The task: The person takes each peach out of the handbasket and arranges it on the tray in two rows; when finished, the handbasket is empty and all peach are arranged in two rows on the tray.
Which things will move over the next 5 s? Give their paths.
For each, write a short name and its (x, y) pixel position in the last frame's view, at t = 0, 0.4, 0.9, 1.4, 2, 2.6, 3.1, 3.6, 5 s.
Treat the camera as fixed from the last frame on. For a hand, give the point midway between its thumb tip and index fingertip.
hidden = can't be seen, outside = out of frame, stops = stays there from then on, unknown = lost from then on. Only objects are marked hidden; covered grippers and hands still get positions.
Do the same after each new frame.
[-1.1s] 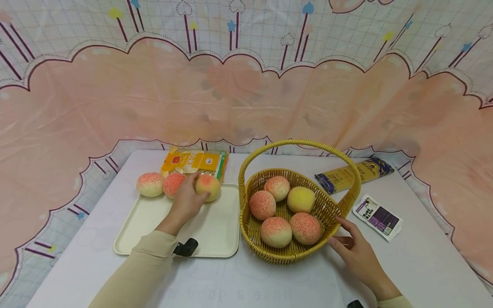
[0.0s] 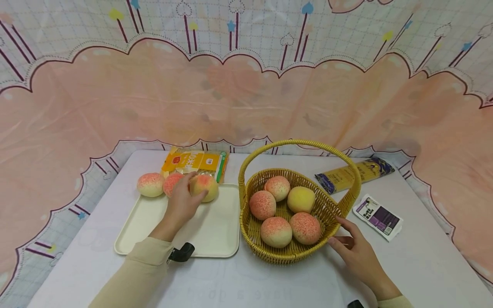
left hand: (196, 182) (201, 186) (215, 198) (238, 211) (255, 218) (269, 219) (273, 224) stops

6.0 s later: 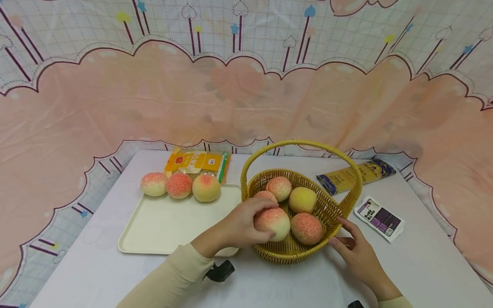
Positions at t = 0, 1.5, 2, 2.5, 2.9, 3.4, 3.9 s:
cream and pink peach: (273, 224) (246, 225) (246, 227) (244, 228) (226, 214) (220, 194) (227, 188)
left hand: (271, 220) (243, 219) (244, 225) (239, 225) (220, 212) (212, 192) (223, 185)

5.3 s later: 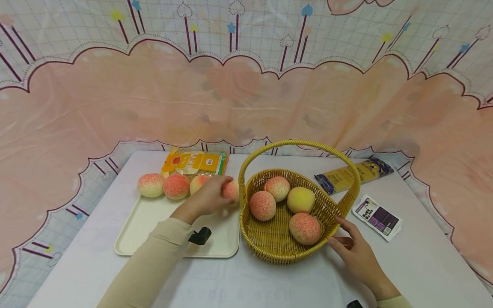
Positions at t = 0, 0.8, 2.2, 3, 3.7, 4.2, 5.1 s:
left hand: (229, 189) (226, 186) (225, 182) (210, 190) (242, 209) (274, 212) (295, 219)

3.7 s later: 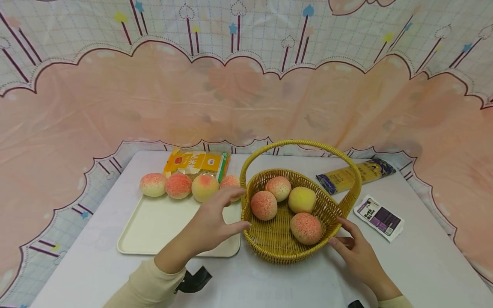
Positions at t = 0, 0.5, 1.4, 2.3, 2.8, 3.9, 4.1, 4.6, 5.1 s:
large speckled pink peach: (307, 228) (307, 228) (307, 228) (306, 230) (305, 231) (300, 232) (300, 232) (300, 223) (273, 226)
left hand: (243, 208) (275, 211) (296, 218) (298, 225) (298, 228) (297, 228) (298, 229) (297, 221) (269, 221)

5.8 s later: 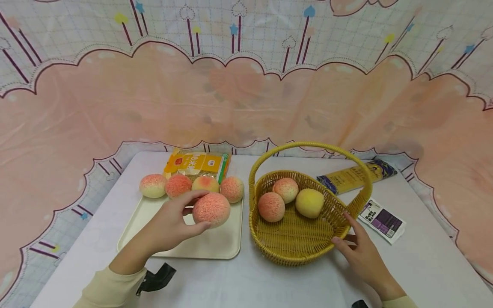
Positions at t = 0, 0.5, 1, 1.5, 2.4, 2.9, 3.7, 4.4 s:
large speckled pink peach: (211, 210) (174, 210) (148, 209) (143, 213) (139, 218) (135, 223) (130, 233) (129, 236)
left hand: (206, 209) (169, 207) (144, 206) (137, 209) (133, 213) (128, 216) (123, 227) (125, 225)

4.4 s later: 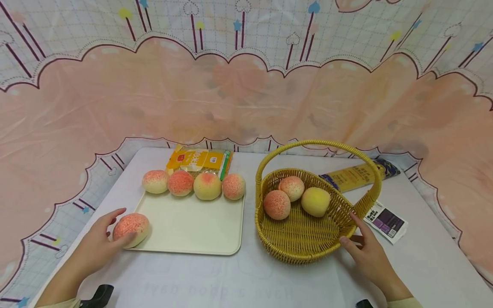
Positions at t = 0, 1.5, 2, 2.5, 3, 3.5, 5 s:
left hand: (127, 221) (134, 214) (186, 216) (241, 223) (279, 212) (290, 207) (289, 207)

